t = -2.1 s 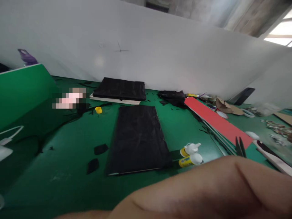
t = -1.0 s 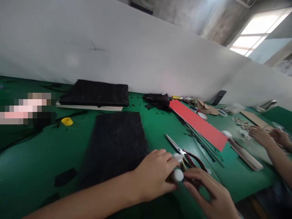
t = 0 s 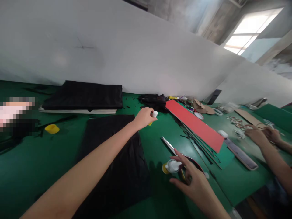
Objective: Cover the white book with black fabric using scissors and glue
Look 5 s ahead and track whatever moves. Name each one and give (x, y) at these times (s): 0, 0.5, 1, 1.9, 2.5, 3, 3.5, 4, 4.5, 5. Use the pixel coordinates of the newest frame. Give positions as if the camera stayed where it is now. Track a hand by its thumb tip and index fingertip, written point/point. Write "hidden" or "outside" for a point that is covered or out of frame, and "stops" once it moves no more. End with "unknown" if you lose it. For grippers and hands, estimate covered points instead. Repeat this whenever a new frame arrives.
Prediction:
yellow glue stick with white cap: (153, 117) (158, 121) (158, 121) (153, 111) (154, 118) stops
white glue bottle with nozzle: (172, 167) (175, 127) (173, 124) stops
book wrapped in black fabric: (112, 159) (112, 159) (112, 159) (112, 159) (112, 159) (112, 159) (110, 174) (113, 200) (115, 191) (115, 178)
left hand: (157, 119)/(154, 118) (143, 112)/(142, 111) (136, 123)/(135, 114) (137, 125)/(137, 118) (137, 126)/(136, 119) (137, 126)/(136, 118) (137, 127)/(136, 120) (144, 145)/(142, 134) (103, 130)/(105, 131) (94, 137)/(95, 138)
right hand: (174, 175)/(174, 152) (171, 129)/(173, 127) (171, 126)/(175, 121) (151, 118)/(151, 120) (157, 129)/(152, 125) (135, 179)/(133, 157) (168, 168)/(169, 151) (190, 173)/(189, 163) (190, 169)/(188, 158) unknown

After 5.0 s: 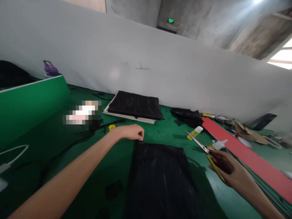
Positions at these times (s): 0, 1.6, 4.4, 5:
scissors with red and yellow handles: hidden hidden (233, 215) (228, 190)
book wrapped in black fabric: (162, 186) (166, 188) (164, 160) (173, 166)
left hand: (142, 139)/(141, 140) (179, 154)/(177, 142) unknown

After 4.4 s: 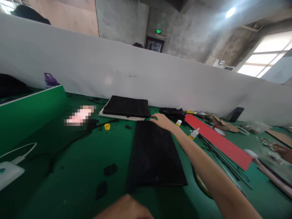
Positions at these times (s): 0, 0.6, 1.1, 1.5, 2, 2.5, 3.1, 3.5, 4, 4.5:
scissors with red and yellow handles: (199, 179) (199, 166) (202, 167) (202, 167) (202, 167) (202, 167) (202, 167) (200, 166) (203, 167) (203, 167)
right hand: (151, 121)/(151, 118) (200, 169)/(202, 163) (156, 184)/(153, 173) (157, 182)/(153, 174) (153, 183)/(153, 184) (159, 183)/(159, 185) (203, 185)/(200, 177) (197, 178)/(198, 167) (171, 181)/(166, 173) (169, 187)/(164, 181)

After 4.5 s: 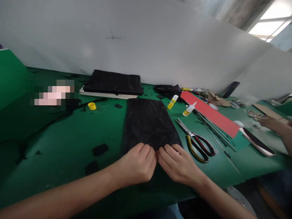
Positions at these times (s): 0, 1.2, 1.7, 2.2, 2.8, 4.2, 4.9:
book wrapped in black fabric: (148, 127) (150, 126) (150, 128) (149, 127) (149, 127) (145, 130) (142, 132)
right hand: (163, 160)/(158, 155) (161, 154)/(159, 155) (161, 154)/(159, 153) (159, 152)/(153, 151) (195, 155)/(185, 144) (139, 159)/(135, 156) (136, 160)/(140, 167)

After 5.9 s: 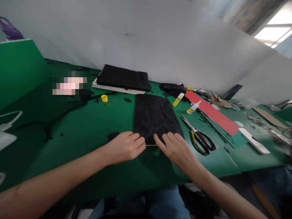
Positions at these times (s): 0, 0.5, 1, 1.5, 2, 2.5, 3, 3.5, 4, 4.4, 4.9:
scissors with red and yellow handles: (198, 134) (198, 134) (197, 134) (207, 135) (172, 144) (164, 144) (164, 144) (202, 132) (219, 148) (216, 149) (211, 145)
left hand: (140, 145)/(142, 144) (138, 148)/(136, 150) (138, 153)/(133, 156) (138, 155)/(133, 156) (138, 156)/(136, 155) (138, 156)/(137, 154) (140, 171)/(137, 168) (129, 126)/(135, 117) (174, 145)/(172, 139) (175, 142)/(173, 137) (176, 142)/(173, 136)
right hand: (166, 141)/(156, 136) (166, 153)/(160, 143) (199, 139)/(200, 135) (205, 140)/(211, 133) (176, 149)/(173, 146) (169, 146)/(167, 146) (169, 147)/(170, 146) (197, 137)/(208, 130) (220, 152)/(223, 145) (218, 152)/(217, 149) (212, 147)/(212, 147)

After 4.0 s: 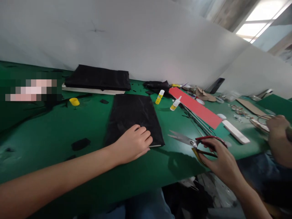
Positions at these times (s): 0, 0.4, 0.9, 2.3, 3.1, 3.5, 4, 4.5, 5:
scissors with red and yellow handles: (198, 145) (194, 147) (190, 143) (187, 140) (184, 140) (184, 139) (184, 139) (184, 139) (187, 134)
right hand: (199, 150)/(202, 142) (197, 150)/(195, 147) (192, 145)/(191, 145) (187, 143)/(191, 138) (185, 140)/(187, 137) (185, 139)/(187, 137) (187, 137)/(187, 138) (189, 135)/(188, 138) (189, 133)/(189, 131)

